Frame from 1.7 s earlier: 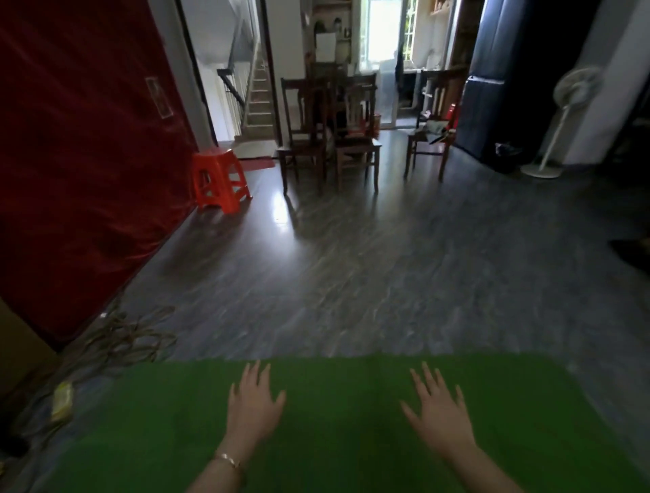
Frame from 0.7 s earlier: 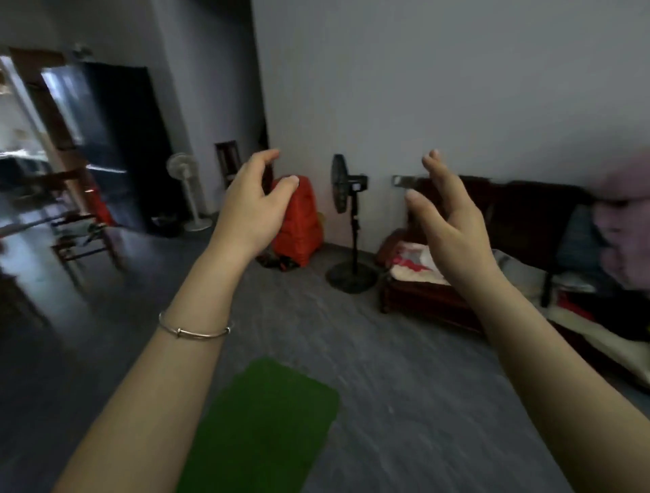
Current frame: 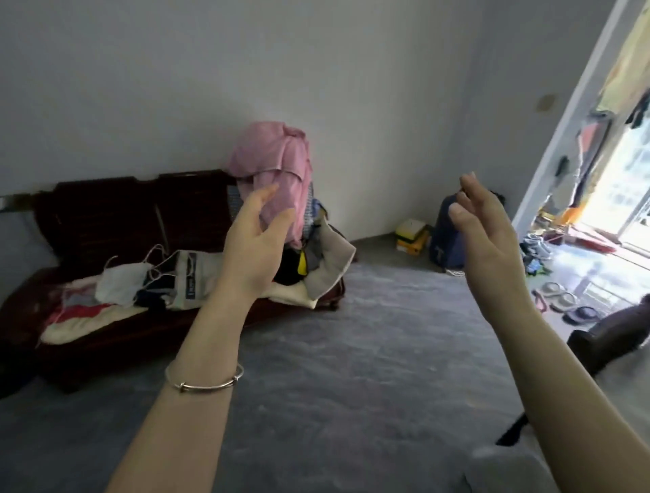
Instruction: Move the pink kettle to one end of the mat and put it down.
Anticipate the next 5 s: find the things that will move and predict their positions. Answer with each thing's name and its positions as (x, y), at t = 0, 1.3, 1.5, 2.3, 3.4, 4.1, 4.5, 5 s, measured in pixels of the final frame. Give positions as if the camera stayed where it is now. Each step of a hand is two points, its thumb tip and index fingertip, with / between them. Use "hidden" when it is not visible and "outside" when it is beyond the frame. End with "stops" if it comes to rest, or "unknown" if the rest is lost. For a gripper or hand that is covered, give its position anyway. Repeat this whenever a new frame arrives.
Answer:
pink kettlebell: hidden (535, 309) (535, 309) (535, 309) (541, 308) (597, 244) (614, 199) (571, 184)
left hand: (289, 207)/(279, 179) (507, 158)/(508, 149) (515, 156)/(517, 150) (568, 184)/(568, 182) (542, 302)/(543, 304) (606, 236)/(608, 240) (629, 188)/(628, 191) (577, 174)/(581, 178)
right hand: (451, 206)/(460, 174) (579, 164)/(594, 156) (580, 165)/(593, 160) (602, 195)/(609, 196) (541, 306)/(542, 307) (601, 242)/(605, 240) (626, 190)/(630, 193) (576, 177)/(581, 178)

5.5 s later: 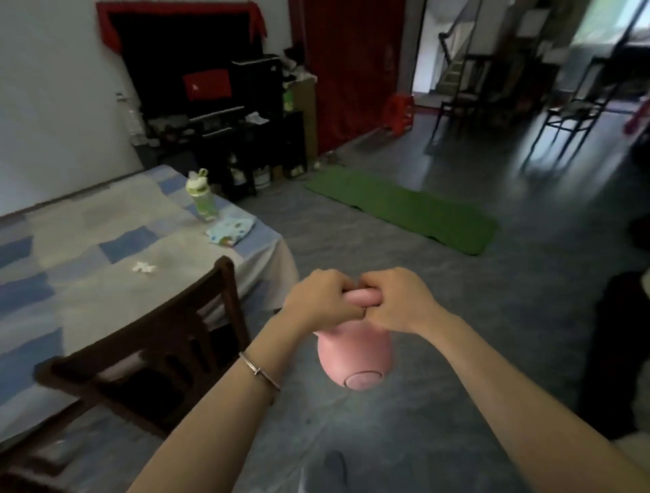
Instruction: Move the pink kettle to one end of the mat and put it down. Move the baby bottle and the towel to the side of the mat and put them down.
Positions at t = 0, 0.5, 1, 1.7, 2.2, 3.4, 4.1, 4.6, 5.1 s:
pink kettlebell: (355, 346) (426, 212) (451, 174) (457, 208) (456, 243) (474, 166) hidden hidden hidden
left hand: (365, 310)/(362, 303) (434, 196)/(428, 196) (453, 163)/(454, 165) (458, 202)/(459, 203) (456, 237)/(457, 238) (474, 150)/(474, 149) (423, 36)/(423, 26) (345, 61)/(333, 53) (266, 121)/(255, 116)
right hand: (364, 308)/(365, 304) (437, 201)/(436, 199) (459, 168)/(459, 167) (464, 205)/(461, 205) (462, 237)/(460, 239) (485, 150)/(490, 147) (448, 34)/(447, 25) (350, 52)/(346, 38) (259, 100)/(244, 91)

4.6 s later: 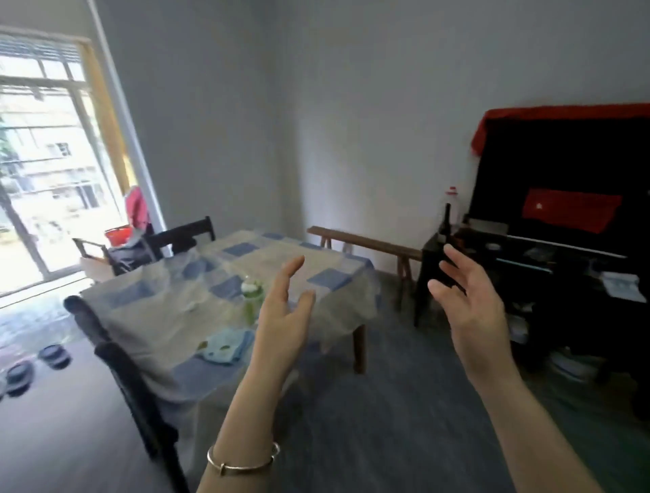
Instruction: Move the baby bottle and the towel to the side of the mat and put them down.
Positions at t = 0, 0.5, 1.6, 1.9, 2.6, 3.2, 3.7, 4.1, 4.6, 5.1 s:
green baby bottle with white lid: (252, 300) (252, 300) (248, 290) (273, 256) (518, 198) outside outside outside outside (632, 484)
folded light blue patterned towel: (225, 346) (225, 346) (225, 341) (242, 296) (467, 211) (645, 273) outside (638, 409) (602, 459) (602, 455)
left hand: (311, 285)/(304, 254) (235, 280)/(216, 265) (222, 340)/(218, 344) (245, 289)/(240, 291) (467, 204)/(464, 200) (647, 267)/outside outside (636, 404)/(648, 405) (599, 451)/(608, 454) (604, 451)/(603, 440)
right hand: (427, 280)/(444, 243) (284, 254)/(289, 235) (243, 302)/(251, 281) (266, 269)/(278, 247) (503, 203)/(533, 188) outside outside outside (625, 476)/outside (617, 467)/outside

